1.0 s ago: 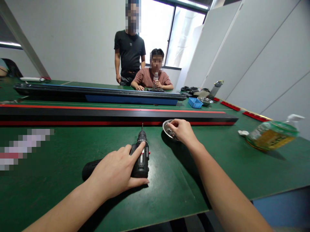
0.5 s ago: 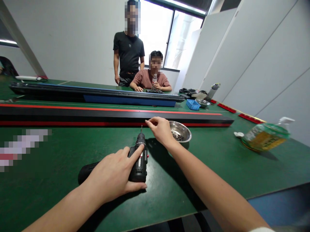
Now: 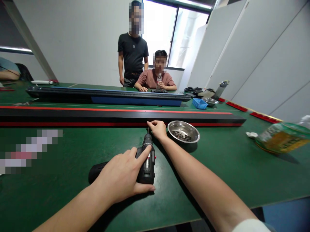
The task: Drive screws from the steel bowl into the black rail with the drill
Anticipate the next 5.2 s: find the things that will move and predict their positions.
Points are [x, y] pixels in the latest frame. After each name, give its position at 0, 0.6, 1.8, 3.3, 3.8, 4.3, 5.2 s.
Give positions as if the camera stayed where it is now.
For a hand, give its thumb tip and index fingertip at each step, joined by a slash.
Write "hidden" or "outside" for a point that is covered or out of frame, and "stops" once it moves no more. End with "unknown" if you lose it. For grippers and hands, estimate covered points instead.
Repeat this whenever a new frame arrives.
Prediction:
black cordless drill: [145, 166] [145, 167] [146, 159] [145, 163] stops
left hand: [152, 187]/[151, 147] [152, 186]/[151, 147] [153, 177]/[150, 142] [152, 179]/[150, 144] stops
right hand: [148, 122]/[148, 125] [150, 120]/[148, 127] [152, 120]/[148, 125] [171, 122]/[171, 127] [176, 126]/[176, 131] [173, 131]/[173, 135] [175, 132]/[173, 128]

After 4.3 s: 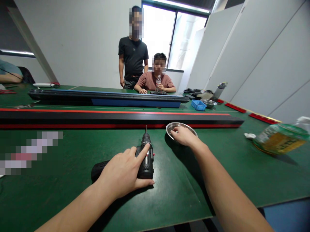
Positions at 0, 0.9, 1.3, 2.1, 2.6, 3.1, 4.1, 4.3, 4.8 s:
left hand: [151, 180]/[149, 145] [151, 180]/[149, 145] [151, 182]/[150, 146] [151, 183]/[150, 147] [152, 186]/[150, 147] [150, 183]/[146, 147] [150, 187]/[148, 147] [151, 189]/[150, 149] [152, 189]/[151, 149]
right hand: [172, 132]/[172, 136] [174, 133]/[172, 129] [174, 133]/[172, 130] [170, 127]/[170, 126] [154, 128]/[150, 127] [163, 132]/[155, 130] [161, 138]/[161, 141] [153, 128]/[152, 129] [150, 124]/[149, 125]

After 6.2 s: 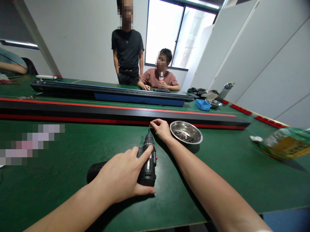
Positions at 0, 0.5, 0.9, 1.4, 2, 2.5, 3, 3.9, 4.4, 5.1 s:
black cordless drill: [146, 169] [146, 168] [146, 168] [146, 168] [146, 169] [146, 169] [147, 166] [147, 158] [146, 163] [146, 163]
left hand: [152, 189]/[153, 147] [152, 189]/[153, 147] [152, 190]/[153, 147] [153, 190]/[153, 147] [152, 189]/[153, 148] [152, 189]/[153, 148] [153, 186]/[153, 146] [155, 175]/[153, 141] [153, 181]/[152, 144] [152, 182]/[152, 144]
right hand: [150, 122]/[150, 124] [150, 124]/[149, 123] [151, 124]/[149, 123] [150, 125]/[148, 123] [154, 126]/[149, 122] [153, 126]/[148, 124] [154, 124]/[150, 122] [155, 124]/[149, 123] [171, 120]/[164, 119] [181, 132]/[176, 132]

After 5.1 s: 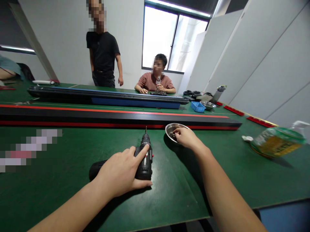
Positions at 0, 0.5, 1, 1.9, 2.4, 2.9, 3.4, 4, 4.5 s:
small dark screw: hidden hidden hidden hidden [156, 124] [146, 127] stops
right hand: [176, 134]/[172, 134] [174, 134]/[170, 135] [175, 133]/[171, 134] [176, 131]/[174, 131] [156, 123]/[157, 126] [146, 124]/[147, 126] stops

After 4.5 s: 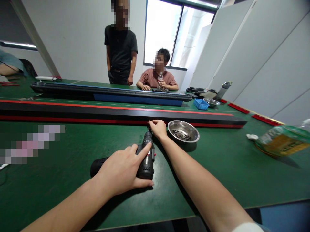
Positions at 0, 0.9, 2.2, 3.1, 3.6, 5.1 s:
black cordless drill: [145, 163] [145, 163] [145, 157] [145, 157] [145, 162] [145, 162]
left hand: [151, 182]/[151, 144] [151, 182]/[151, 144] [153, 174]/[150, 140] [152, 174]/[150, 140] [152, 180]/[151, 143] [151, 180]/[151, 143]
right hand: [150, 122]/[147, 125] [151, 119]/[147, 123] [151, 120]/[148, 124] [151, 120]/[148, 123] [174, 115]/[173, 122] [174, 129]/[171, 131]

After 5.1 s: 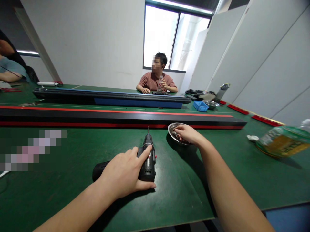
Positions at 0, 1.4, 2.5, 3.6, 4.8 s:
small dark screw: hidden [175, 131] [150, 127] stops
left hand: [153, 184]/[152, 146] [154, 185]/[152, 146] [153, 192]/[152, 149] [155, 190]/[152, 149] [156, 179]/[152, 143]
right hand: [175, 131]/[171, 133] [176, 133]/[174, 133] [151, 123]/[150, 124] [149, 123]/[147, 128] [152, 125]/[149, 127]

